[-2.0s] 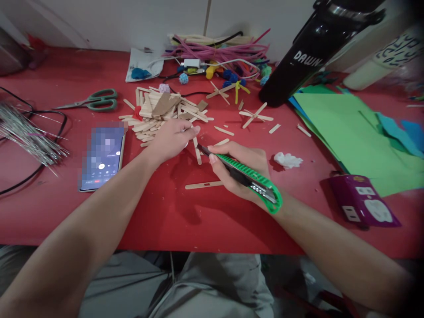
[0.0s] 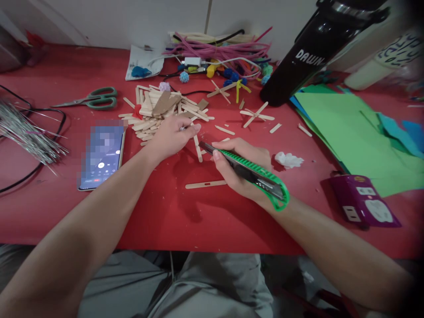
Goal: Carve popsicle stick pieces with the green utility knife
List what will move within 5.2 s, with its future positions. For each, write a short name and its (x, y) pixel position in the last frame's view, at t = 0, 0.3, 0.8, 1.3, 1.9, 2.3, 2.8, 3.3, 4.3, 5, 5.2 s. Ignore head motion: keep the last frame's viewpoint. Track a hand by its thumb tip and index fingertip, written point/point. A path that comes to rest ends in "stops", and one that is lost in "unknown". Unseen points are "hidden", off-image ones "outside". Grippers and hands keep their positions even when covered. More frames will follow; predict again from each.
green utility knife: (247, 171) (247, 171) (244, 172) (243, 172) (245, 173) (246, 171) (244, 172) (244, 172) (245, 170) (256, 163) (251, 162)
right hand: (218, 155)/(215, 154) (217, 156)/(215, 153) (214, 159)/(212, 156) (214, 157)/(211, 154) (217, 156)/(213, 152) (216, 155)/(213, 152) (215, 157)/(211, 154) (215, 157)/(211, 155) (215, 155)/(210, 150) (220, 149)/(219, 146) (218, 151)/(218, 147)

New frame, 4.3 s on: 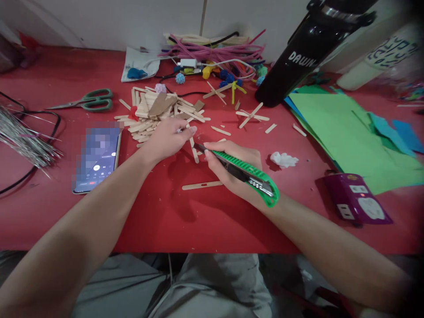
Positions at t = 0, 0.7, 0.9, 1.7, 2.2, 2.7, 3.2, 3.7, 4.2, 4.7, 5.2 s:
green utility knife: (239, 170) (250, 164) (245, 163) (239, 170) (236, 170) (233, 170) stops
wooden popsicle stick: (193, 148) (191, 148) (189, 149) (185, 154) (184, 154) (183, 155) (183, 155) (185, 155) stops
left hand: (195, 130)/(180, 139) (194, 130)/(182, 141) (195, 133)/(185, 144) (199, 135)/(182, 146) (199, 137)/(183, 148) (199, 137)/(184, 150) (200, 138)/(182, 148) (199, 137)/(190, 147) (188, 128)/(187, 134) (184, 167)/(192, 146) (184, 167)/(191, 147)
right hand: (209, 156)/(204, 151) (215, 151)/(214, 147) (212, 152)/(213, 148) (206, 162)/(205, 159) (206, 166)/(201, 159) (205, 167)/(198, 161) (205, 168)/(196, 162) stops

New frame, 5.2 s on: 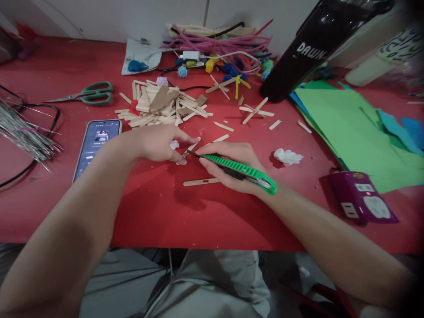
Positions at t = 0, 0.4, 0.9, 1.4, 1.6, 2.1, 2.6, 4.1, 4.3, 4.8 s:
green utility knife: (235, 168) (234, 168) (239, 165) (236, 164) (235, 164) (235, 163) (235, 164) (237, 159) stops
right hand: (206, 161)/(198, 159) (204, 163)/(198, 160) (209, 160)/(203, 156) (206, 160)/(199, 153) (206, 160)/(199, 154) (206, 160)/(199, 153) (206, 160)/(198, 155) (207, 154)/(200, 150) stops

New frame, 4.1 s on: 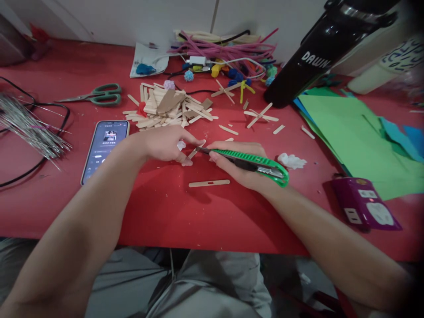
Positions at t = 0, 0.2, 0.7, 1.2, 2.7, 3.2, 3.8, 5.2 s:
green utility knife: (244, 162) (244, 162) (243, 161) (243, 163) (243, 167) (243, 167) (262, 159) (259, 150)
wooden popsicle stick: (194, 153) (194, 153) (194, 153) (194, 152) (194, 152) (193, 152) (204, 150) (206, 148)
left hand: (192, 165)/(199, 146) (192, 164)/(198, 146) (192, 164)/(199, 147) (191, 165)/(199, 147) (191, 164)/(198, 149) (190, 164)/(198, 150) (209, 166)/(203, 146) (215, 158)/(196, 137)
right hand: (214, 156)/(207, 151) (214, 156)/(207, 153) (214, 156)/(207, 152) (214, 157)/(207, 152) (215, 158)/(205, 159) (215, 159)/(205, 160) (229, 146)/(223, 147) (223, 144)/(227, 143)

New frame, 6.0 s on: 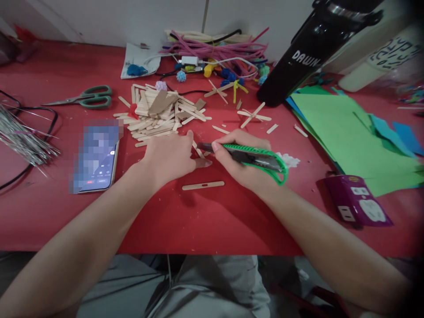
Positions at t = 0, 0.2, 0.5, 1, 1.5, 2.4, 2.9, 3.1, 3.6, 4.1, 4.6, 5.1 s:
green utility knife: (244, 156) (240, 161) (240, 160) (241, 160) (242, 161) (241, 169) (245, 168) (246, 165) (247, 159) (250, 157) (254, 151) (278, 130)
wooden popsicle stick: (198, 151) (200, 153) (200, 153) (200, 153) (201, 154) (203, 156) (200, 154) (200, 153) (200, 153) (199, 152) (198, 159) (197, 164)
left hand: (209, 158)/(189, 142) (207, 157)/(189, 146) (207, 158)/(189, 150) (204, 159)/(189, 150) (203, 160)/(188, 152) (200, 161)/(190, 158) (205, 160)/(188, 156) (207, 161)/(188, 153) (213, 163)/(189, 151) (211, 171)/(195, 154) (201, 179)/(202, 150) (190, 184)/(202, 155)
right hand: (214, 146)/(215, 153) (212, 150)/(211, 158) (212, 151)/(211, 158) (212, 154)/(212, 160) (213, 156)/(215, 162) (215, 162)/(217, 167) (216, 157)/(219, 162) (216, 155)/(216, 155) (216, 146)/(213, 151) (217, 145)/(214, 156) (214, 148)/(221, 160) (248, 114)/(244, 141)

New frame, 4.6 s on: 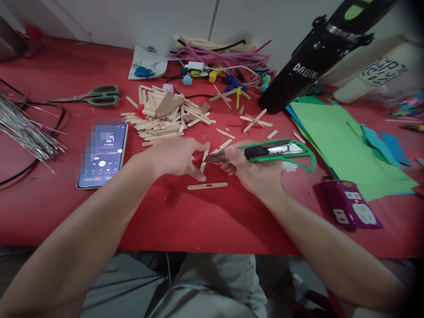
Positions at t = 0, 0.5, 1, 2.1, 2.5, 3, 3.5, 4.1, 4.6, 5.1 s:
green utility knife: (260, 153) (283, 134) (259, 154) (250, 166) (249, 179) stops
left hand: (207, 179)/(207, 151) (196, 183)/(207, 156) (194, 181)/(207, 159) (190, 177)/(203, 162) (192, 172)/(203, 167) (193, 169)/(187, 157) (192, 174)/(187, 164) (192, 172)/(185, 165) (188, 170)/(181, 171) (191, 172)/(179, 169)
right hand: (222, 149)/(227, 161) (256, 119)/(250, 143) (220, 159)/(217, 156) (213, 166)/(210, 160) (213, 170)/(208, 169) (212, 169)/(209, 172) stops

